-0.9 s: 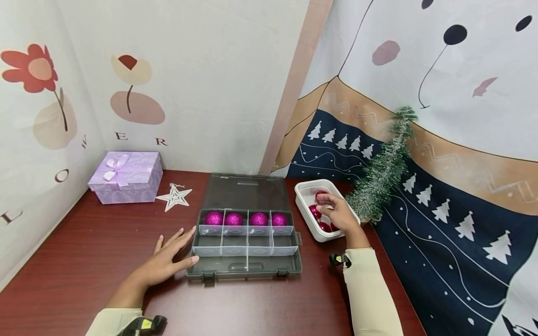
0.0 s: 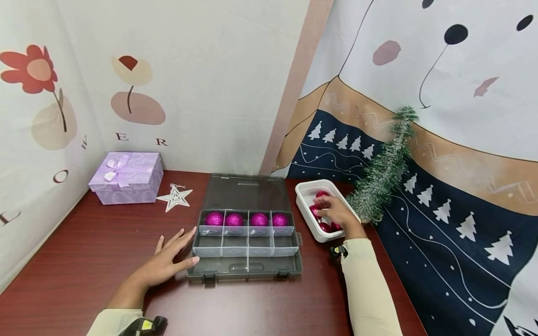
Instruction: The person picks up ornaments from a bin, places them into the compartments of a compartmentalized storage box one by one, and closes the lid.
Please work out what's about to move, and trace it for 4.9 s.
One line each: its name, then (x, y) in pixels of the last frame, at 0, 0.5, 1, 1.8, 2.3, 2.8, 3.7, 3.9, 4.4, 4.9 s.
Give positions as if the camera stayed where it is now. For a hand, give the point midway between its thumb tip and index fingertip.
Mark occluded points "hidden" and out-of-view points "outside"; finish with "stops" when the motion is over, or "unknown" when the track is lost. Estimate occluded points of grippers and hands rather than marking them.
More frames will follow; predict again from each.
shiny magenta ball ornament: (315, 212) (315, 210) (318, 201) (312, 194) (295, 197) (277, 199) (233, 209) (225, 215) (216, 226) (211, 231)
right hand: (308, 207) (307, 207) (312, 197) (301, 194) (286, 198) (269, 201) (225, 212) (216, 217) (205, 229) (201, 233)

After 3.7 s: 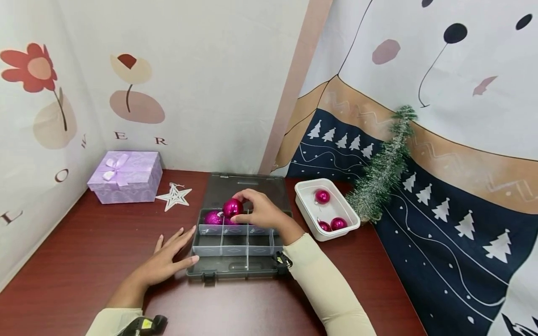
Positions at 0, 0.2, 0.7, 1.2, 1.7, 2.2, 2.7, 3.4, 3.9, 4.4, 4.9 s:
shiny magenta ball ornament: (232, 208) (225, 214) (215, 225) (211, 230) (211, 233) (207, 237) stops
right hand: (224, 211) (216, 216) (205, 228) (201, 232) (200, 234) (211, 222) (234, 207) (263, 198) (286, 194) (307, 201) (317, 212)

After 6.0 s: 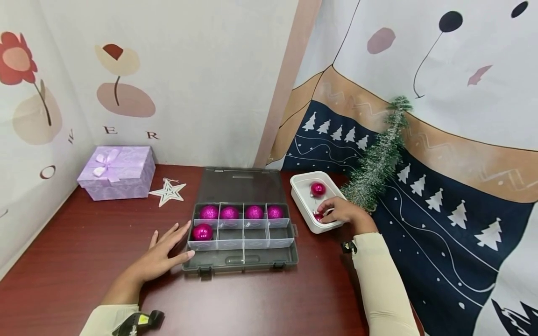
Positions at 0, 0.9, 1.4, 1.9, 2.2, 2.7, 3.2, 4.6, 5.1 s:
shiny magenta ball ornament: (319, 217) (320, 212) (320, 198) (317, 192) (312, 190) (297, 184) (282, 183) (239, 209) (232, 214)
right hand: (313, 218) (313, 211) (314, 197) (310, 192) (305, 189) (290, 181) (271, 182) (230, 210) (224, 218)

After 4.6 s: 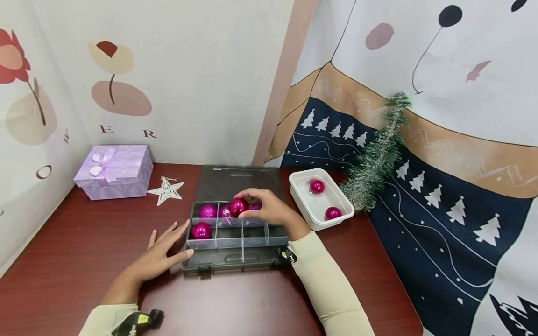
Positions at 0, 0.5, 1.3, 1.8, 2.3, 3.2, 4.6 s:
shiny magenta ball ornament: (238, 207) (231, 213) (230, 226) (230, 227) stops
right hand: (229, 209) (223, 216) (220, 228) (220, 230) (229, 217) (282, 198) (316, 205)

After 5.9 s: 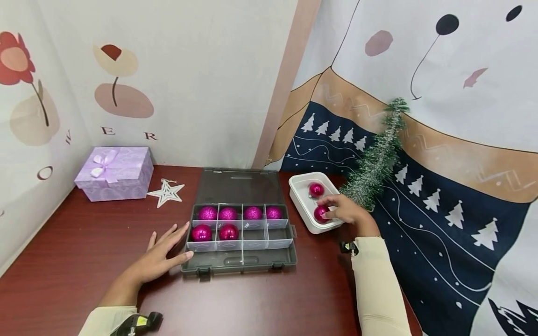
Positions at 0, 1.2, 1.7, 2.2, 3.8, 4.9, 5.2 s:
shiny magenta ball ornament: (322, 214) (312, 198) (292, 204) (272, 212) (256, 230) (253, 233) (253, 233)
right hand: (314, 211) (307, 196) (285, 203) (263, 212) (249, 232) (270, 215) (281, 208)

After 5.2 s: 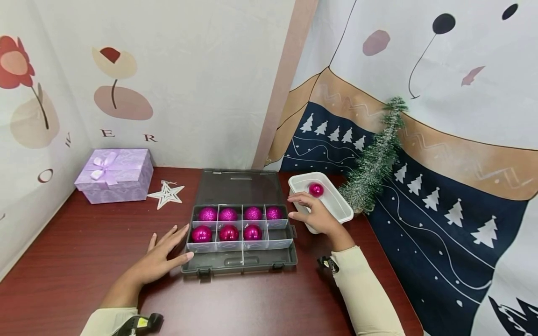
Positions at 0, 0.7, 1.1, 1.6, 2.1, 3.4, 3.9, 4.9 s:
right hand: (281, 208) (298, 195) (304, 192) (308, 191) (307, 190) (304, 198) (306, 199) (311, 192)

